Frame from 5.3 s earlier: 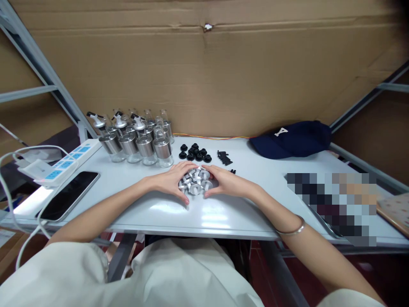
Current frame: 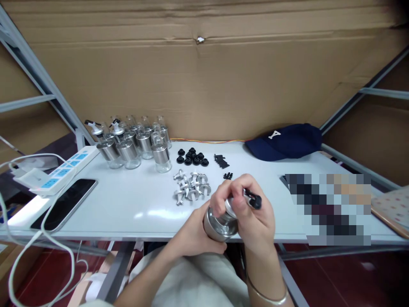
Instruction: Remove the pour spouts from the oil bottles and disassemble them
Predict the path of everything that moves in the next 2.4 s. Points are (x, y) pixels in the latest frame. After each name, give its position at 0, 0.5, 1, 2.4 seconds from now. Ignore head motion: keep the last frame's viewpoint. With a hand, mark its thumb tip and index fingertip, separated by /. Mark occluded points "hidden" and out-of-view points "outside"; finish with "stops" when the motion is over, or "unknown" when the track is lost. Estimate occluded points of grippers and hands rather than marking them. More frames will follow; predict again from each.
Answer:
silver pour spout: (238, 203) (230, 198) (252, 196) (252, 201)
black spout lever: (253, 200) (234, 192) (284, 190) (263, 198)
right hand: (234, 196)/(236, 202) (214, 190)/(221, 200) (270, 176)/(253, 191) (264, 191)/(256, 190)

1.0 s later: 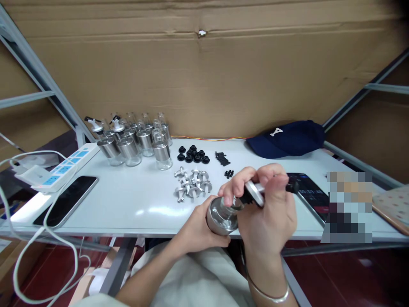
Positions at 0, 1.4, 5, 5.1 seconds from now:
glass oil bottle with steel sleeve: (222, 216) hidden (143, 151) (143, 151)
silver pour spout: (255, 193) (254, 198) (209, 192) (205, 192)
black spout lever: (289, 187) (265, 195) (214, 188) (210, 187)
right hand: (275, 172)/(257, 187) (266, 189)/(258, 187) (209, 190)/(214, 186) (206, 190)/(209, 184)

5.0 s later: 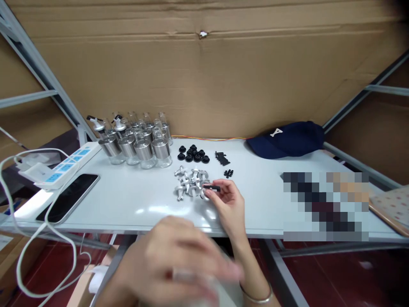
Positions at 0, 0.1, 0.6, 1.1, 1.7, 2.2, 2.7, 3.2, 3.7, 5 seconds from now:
silver pour spout: (208, 191) (204, 191) (209, 193) (204, 200) (208, 210) (206, 209) (207, 211) (207, 211) (207, 210) (204, 166)
black spout lever: (213, 187) (209, 186) (214, 187) (215, 194) (217, 203) (233, 158) (232, 165) (226, 160) (225, 162) hidden
small black spout tip cap: hidden hidden hidden hidden hidden (215, 203) (217, 205) (217, 205) (216, 205) (210, 163)
black ribbed spout stopper: hidden hidden (208, 201) (199, 210) (202, 216) (200, 215) (201, 217) (201, 217) (201, 216) (198, 172)
right hand: (208, 189)/(213, 185) (205, 189)/(208, 183) (211, 191)/(212, 182) (200, 201)/(198, 193) (221, 193)/(214, 195) (232, 151)/(232, 158) (236, 162)/(235, 163) (231, 163)/(225, 157) (230, 160)/(224, 158) (210, 160)/(219, 170)

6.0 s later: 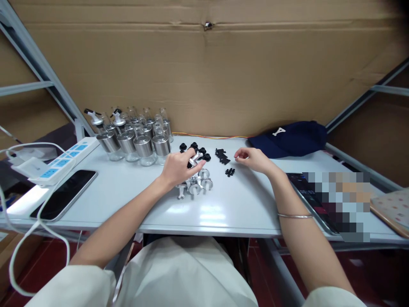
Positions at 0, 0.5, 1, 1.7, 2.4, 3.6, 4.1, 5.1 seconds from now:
small black spout tip cap: (236, 159) (233, 167) (237, 175) (240, 167) (230, 169) (234, 174) stops
right hand: (238, 160)/(236, 160) (236, 167)/(233, 167) (239, 169)/(235, 169) (242, 169)/(243, 168) (238, 171)/(229, 170) (237, 166)/(235, 169) (238, 172)/(230, 169) (237, 166)/(236, 166)

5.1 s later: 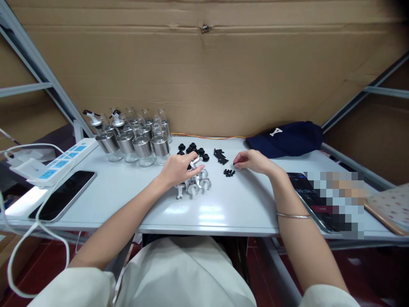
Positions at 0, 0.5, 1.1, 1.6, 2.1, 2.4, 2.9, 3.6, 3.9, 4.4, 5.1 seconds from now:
silver pour spout: (195, 162) (206, 177) (205, 177) (211, 168) (203, 160) (204, 160) (205, 161) (223, 140) (225, 138) (213, 151) (204, 168)
black ribbed spout stopper: (190, 166) (200, 180) (201, 179) (206, 166) (199, 158) (199, 158) (202, 156) (191, 140) (190, 145) (185, 146) (185, 146)
left hand: (201, 165)/(194, 162) (213, 187)/(204, 173) (215, 189)/(205, 172) (205, 170)/(202, 166) (197, 151)/(191, 164) (200, 152)/(194, 165) (199, 152)/(192, 163) (189, 143)/(190, 141) (187, 144)/(190, 146) (186, 142)/(191, 137) (199, 192)/(200, 160)
right hand: (236, 166)/(234, 166) (234, 169)/(227, 170) (208, 173)/(208, 177) (212, 169)/(213, 174) (207, 165)/(202, 162) (209, 165)/(204, 163) (207, 157)/(210, 170) (228, 140)/(224, 147) (228, 141)/(224, 146) (216, 151)/(217, 154) (209, 172)/(204, 174)

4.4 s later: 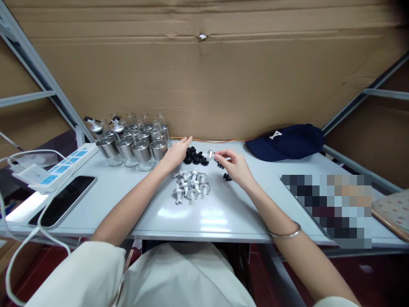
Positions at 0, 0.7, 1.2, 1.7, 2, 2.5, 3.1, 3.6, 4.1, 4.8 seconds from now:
silver pour spout: (212, 155) (203, 172) (205, 170) hidden hidden hidden hidden hidden hidden hidden
glass oil bottle with steel sleeve: (126, 149) (126, 149) (126, 149) (126, 149) (126, 149) (124, 149) (167, 185) (217, 199) (224, 194) (227, 195)
silver pour spout with black lever: (118, 125) (118, 125) (118, 125) (118, 125) (118, 125) (118, 125) (158, 144) (224, 171) (228, 170) (230, 170)
left hand: (185, 146)/(190, 142) (198, 197)/(199, 164) (197, 197)/(199, 166) (197, 196)/(199, 166) (190, 171)/(192, 159) (124, 133)/(113, 124) (163, 159)/(159, 143) (228, 184)/(222, 169) (228, 180)/(227, 167) (230, 185)/(227, 167)
right hand: (215, 156)/(215, 158) (208, 176)/(203, 178) (211, 175)/(203, 167) (209, 175)/(201, 165) (209, 171)/(202, 161) (211, 165)/(204, 158) (217, 157)/(212, 150) (246, 165)/(219, 158) (231, 170)/(215, 175) (232, 165)/(219, 177)

